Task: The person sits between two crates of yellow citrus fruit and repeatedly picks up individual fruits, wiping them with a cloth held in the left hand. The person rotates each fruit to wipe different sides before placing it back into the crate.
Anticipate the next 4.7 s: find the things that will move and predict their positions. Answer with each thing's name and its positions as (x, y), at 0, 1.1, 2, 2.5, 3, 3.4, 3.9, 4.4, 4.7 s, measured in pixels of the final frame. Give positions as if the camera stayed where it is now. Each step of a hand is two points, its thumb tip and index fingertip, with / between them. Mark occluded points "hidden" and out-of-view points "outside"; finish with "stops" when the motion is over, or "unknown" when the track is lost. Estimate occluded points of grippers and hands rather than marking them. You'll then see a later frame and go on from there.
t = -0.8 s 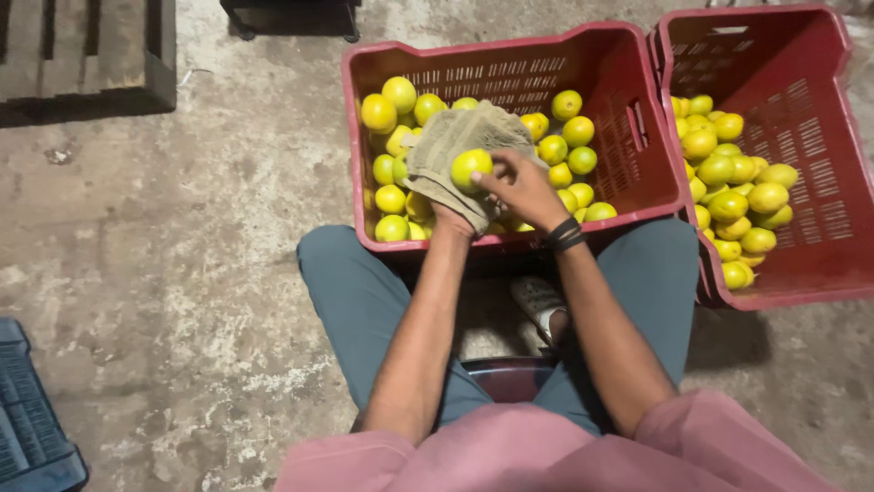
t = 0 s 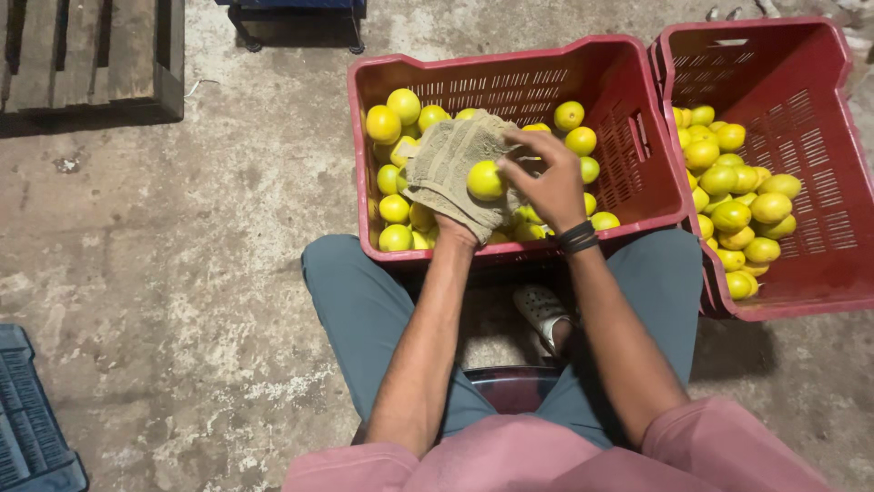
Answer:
yellow-green citrus fruit: (486, 180) (478, 193) (477, 198) (487, 177) (482, 187) (477, 194) (489, 173) (485, 187) (481, 199)
right hand: (499, 172)/(503, 142) (470, 208)/(480, 171) (481, 185)/(491, 182) (489, 189)/(490, 152) (486, 206)/(494, 162) (476, 192)/(496, 186) (489, 176)/(504, 163) (495, 173)/(507, 155) (484, 204)/(480, 172)

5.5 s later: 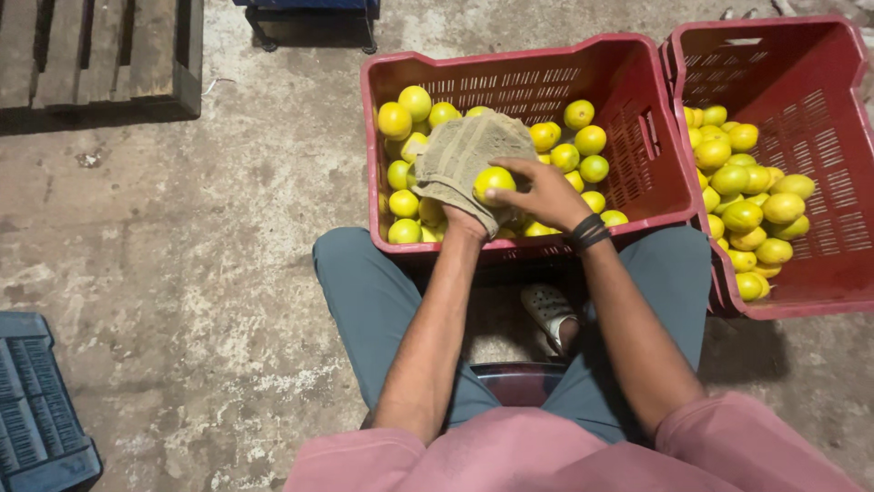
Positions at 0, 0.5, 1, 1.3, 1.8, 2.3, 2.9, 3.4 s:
yellow-green citrus fruit: (494, 186) (647, 140) (720, 162) stops
yellow citrus fruit: hidden hidden hidden hidden (557, 147) (497, 172) (494, 183) (511, 170)
right hand: (493, 194)/(495, 162) (632, 153)/(654, 120) (538, 193)/(545, 172) (497, 214)/(492, 195) (540, 168)/(565, 133) (496, 196)/(501, 153) (490, 195)/(495, 162) (502, 177)/(510, 150)

